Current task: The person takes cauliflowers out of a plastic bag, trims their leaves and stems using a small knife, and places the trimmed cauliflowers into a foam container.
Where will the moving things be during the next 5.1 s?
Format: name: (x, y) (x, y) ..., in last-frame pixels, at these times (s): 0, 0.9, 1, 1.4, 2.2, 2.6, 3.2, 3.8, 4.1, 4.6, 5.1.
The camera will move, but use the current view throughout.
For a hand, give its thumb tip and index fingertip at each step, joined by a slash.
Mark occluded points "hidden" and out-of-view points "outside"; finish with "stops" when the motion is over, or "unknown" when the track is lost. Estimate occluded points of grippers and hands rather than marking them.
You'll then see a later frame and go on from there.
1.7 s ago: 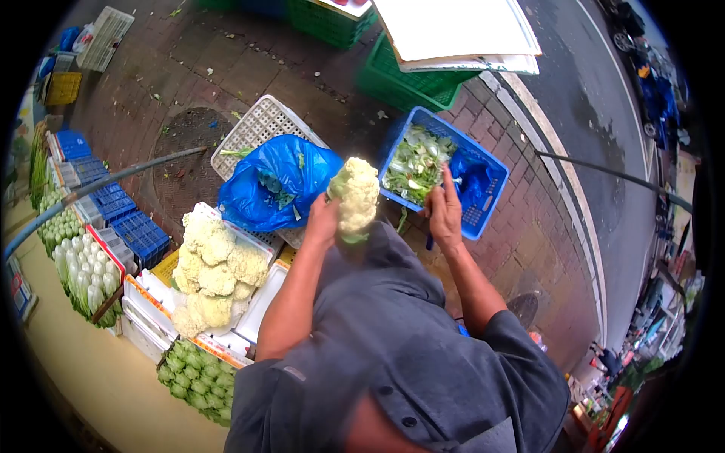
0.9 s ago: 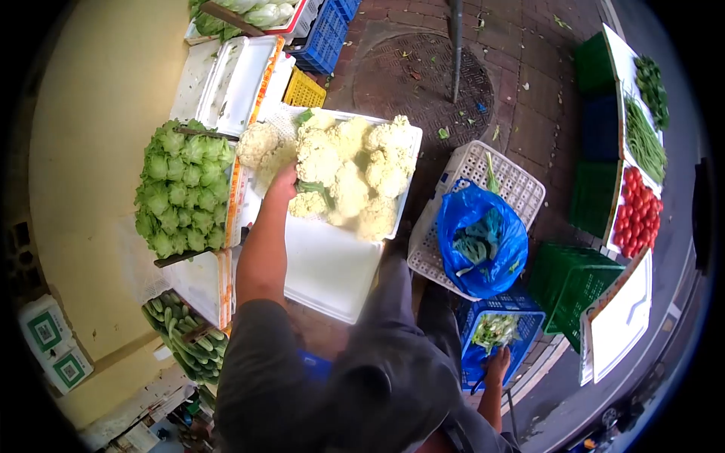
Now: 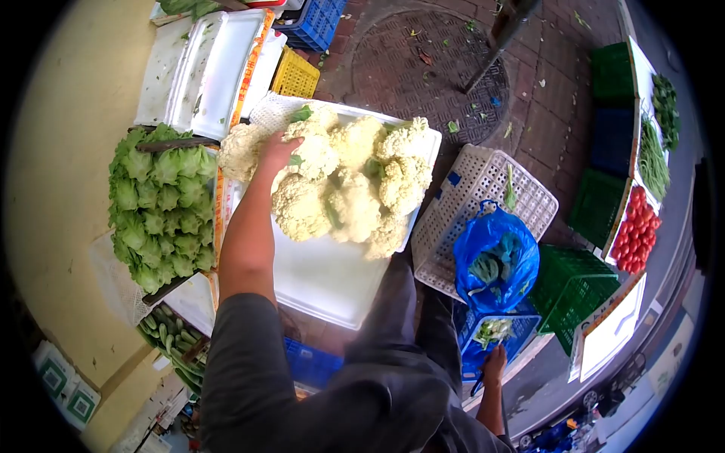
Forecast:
large cauliflower head: hidden hidden hidden (502, 294) (502, 294) (502, 294) (498, 290) (512, 310) (489, 304) stops
small knife: (494, 356) (511, 306) (510, 295) (536, 311) (521, 310) (524, 310) (520, 294) (522, 317) (509, 314) (503, 319) (504, 327)
blue plastic bag: (496, 258) (491, 257) (491, 254) (496, 265) (495, 268) (492, 266) (484, 263) (487, 266) (482, 266) stops
left hand: (301, 138)/(282, 135) (481, 259)/(479, 252) (499, 281)/(496, 276) (487, 307)/(488, 303) (495, 286)/(493, 271) (502, 293)/(503, 280) (494, 298)/(488, 287) (505, 323)/(497, 313) (481, 295)/(472, 297) (480, 306)/(478, 307) (481, 315)/(478, 307)
right hand: (495, 348)/(496, 343) (500, 313)/(502, 306) (500, 302)/(504, 295) (527, 315)/(541, 311) (517, 315)/(520, 310) (518, 314)/(523, 308) (513, 300)/(519, 296) (512, 324)/(514, 319) (501, 319)/(506, 313) (493, 324)/(502, 317) (494, 332)/(502, 323)

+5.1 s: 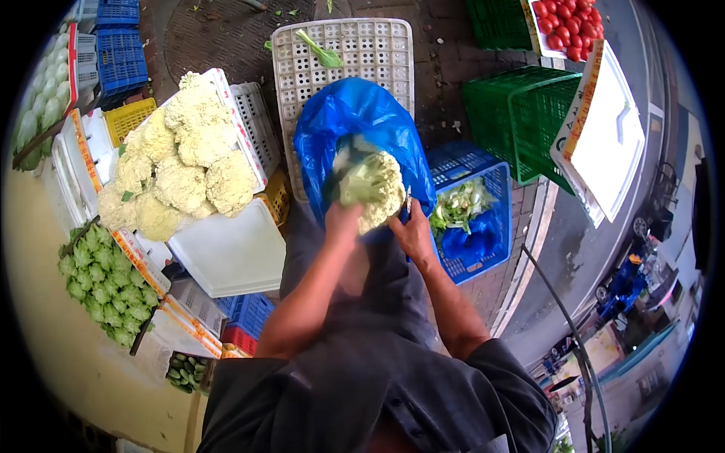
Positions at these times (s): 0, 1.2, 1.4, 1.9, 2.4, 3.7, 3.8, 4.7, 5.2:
large cauliflower head: (373, 189) (453, 294) (452, 302) (458, 306) (467, 309) (406, 237) (353, 231) (159, 146) (163, 147)
small knife: (408, 204) (463, 312) (464, 315) (478, 311) (484, 301) (486, 275) (475, 272) (413, 261) (397, 255)
blue plastic bag: (360, 145) (346, 130) stops
left hand: (359, 205)/(357, 197) (443, 302)/(453, 277) (447, 311)/(454, 287) (462, 315)/(463, 292) (470, 317)/(472, 294) (370, 282)/(405, 238) (320, 278)/(351, 236) (140, 157)/(155, 158) (138, 172)/(154, 173)
right hand: (393, 217)/(402, 199) (469, 322)/(483, 286) (468, 325)/(477, 293) (477, 321)/(479, 297) (485, 313)/(486, 295) (488, 278)/(476, 273) (479, 273)/(468, 274) (411, 265)/(411, 276) (395, 249)/(397, 265)

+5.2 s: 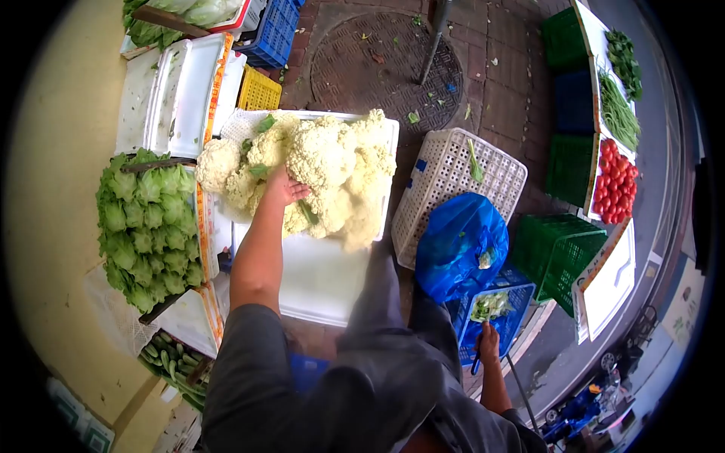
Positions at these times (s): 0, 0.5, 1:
small knife: (485, 325) (493, 286) (476, 259)
blue plastic bag: (461, 245) (454, 245) (448, 239)
left hand: (288, 160)/(300, 171) (422, 239)/(420, 236) (461, 248)/(456, 233)
right hand: (487, 321)/(480, 332) (483, 293)/(485, 289) (472, 264)/(478, 259)

